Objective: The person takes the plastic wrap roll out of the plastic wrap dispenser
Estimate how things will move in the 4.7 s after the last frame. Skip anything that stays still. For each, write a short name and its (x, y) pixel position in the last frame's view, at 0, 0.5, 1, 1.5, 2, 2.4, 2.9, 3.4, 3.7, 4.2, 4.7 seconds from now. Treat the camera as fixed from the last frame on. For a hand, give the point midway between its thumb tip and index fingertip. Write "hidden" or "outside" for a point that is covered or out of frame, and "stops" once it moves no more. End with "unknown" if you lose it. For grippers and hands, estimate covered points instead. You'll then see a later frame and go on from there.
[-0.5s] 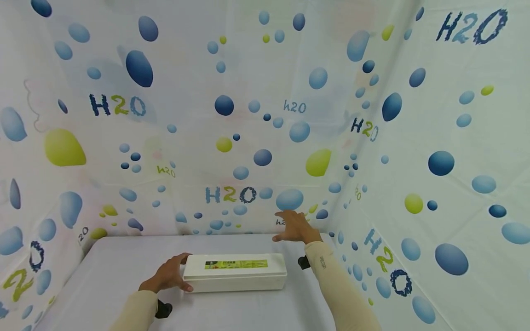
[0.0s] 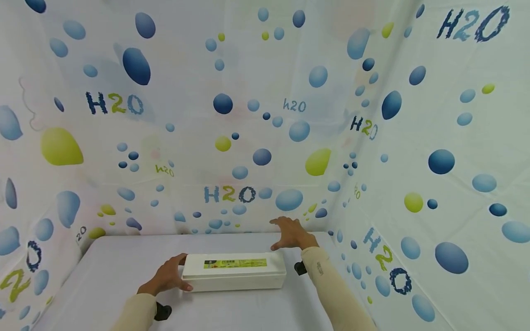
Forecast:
right hand: (264, 235) (266, 246) (263, 260) (260, 268) stops

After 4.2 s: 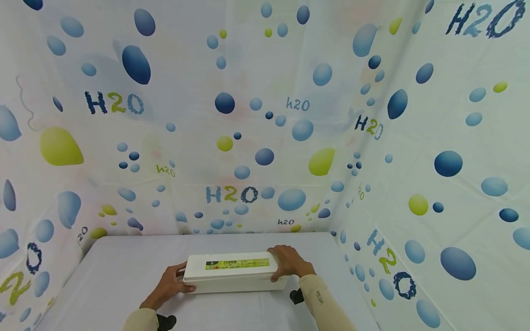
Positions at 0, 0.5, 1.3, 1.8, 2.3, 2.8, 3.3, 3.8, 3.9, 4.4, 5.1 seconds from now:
white dispenser lid with green label: (236, 265) (237, 264) (242, 255) (246, 253) (250, 250) (252, 248) (254, 249) (258, 248) (258, 248) (261, 246) (268, 245)
right hand: (262, 266) (262, 266) (268, 262) (271, 262) (274, 262) (274, 262) (277, 263) (279, 265) (280, 265) (282, 264) (288, 265)

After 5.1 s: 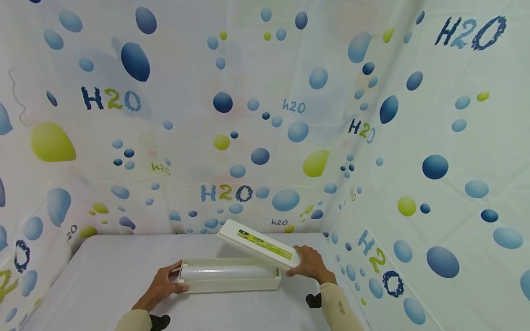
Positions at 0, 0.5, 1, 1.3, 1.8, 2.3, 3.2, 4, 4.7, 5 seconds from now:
white dispenser lid with green label: (262, 244) (266, 246) (270, 247) (272, 247) (277, 246) (283, 247) (291, 249) (295, 252) (299, 255) (301, 257)
right hand: (281, 263) (285, 266) (290, 268) (291, 268) (295, 268) (299, 271) (306, 276) (310, 280) (315, 283) (317, 285)

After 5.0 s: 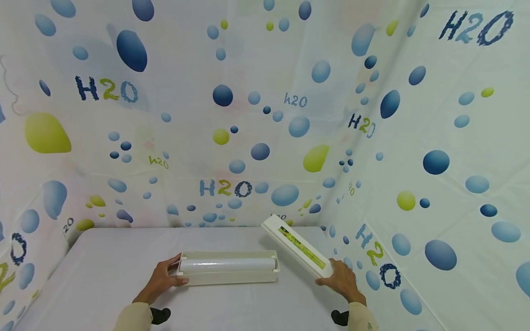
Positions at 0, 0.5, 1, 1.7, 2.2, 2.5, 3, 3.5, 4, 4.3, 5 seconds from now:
white dispenser lid with green label: (300, 247) (303, 250) (305, 255) (309, 262) (312, 269) (312, 274) (313, 277) stops
right hand: (315, 273) (318, 278) (320, 282) (322, 293) (324, 299) (325, 305) (325, 308) (324, 310) (323, 310) (325, 300) (321, 270)

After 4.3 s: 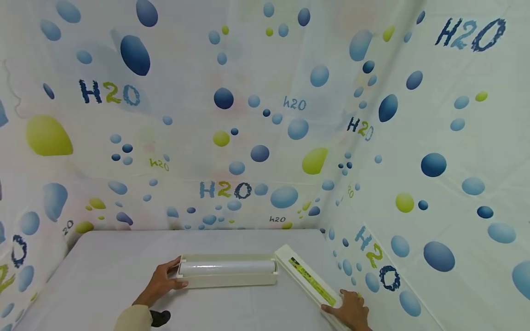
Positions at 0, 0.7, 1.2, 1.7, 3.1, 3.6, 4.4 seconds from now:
right hand: (324, 302) (321, 272) (308, 263) (291, 256) (275, 254) (266, 260) (261, 265)

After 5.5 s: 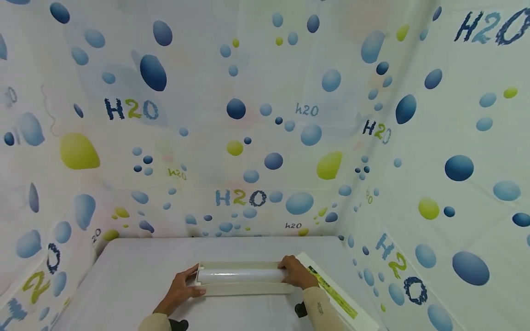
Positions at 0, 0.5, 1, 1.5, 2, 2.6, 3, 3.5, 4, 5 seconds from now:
plastic wrap roll: (244, 275) (244, 275) (244, 274) (243, 272) (244, 273) (246, 268) (248, 264) (249, 257) (249, 252) (250, 248)
right hand: (274, 275) (273, 274) (273, 272) (271, 268) (273, 270) (275, 268) (277, 266) (279, 260) (278, 256) (275, 252)

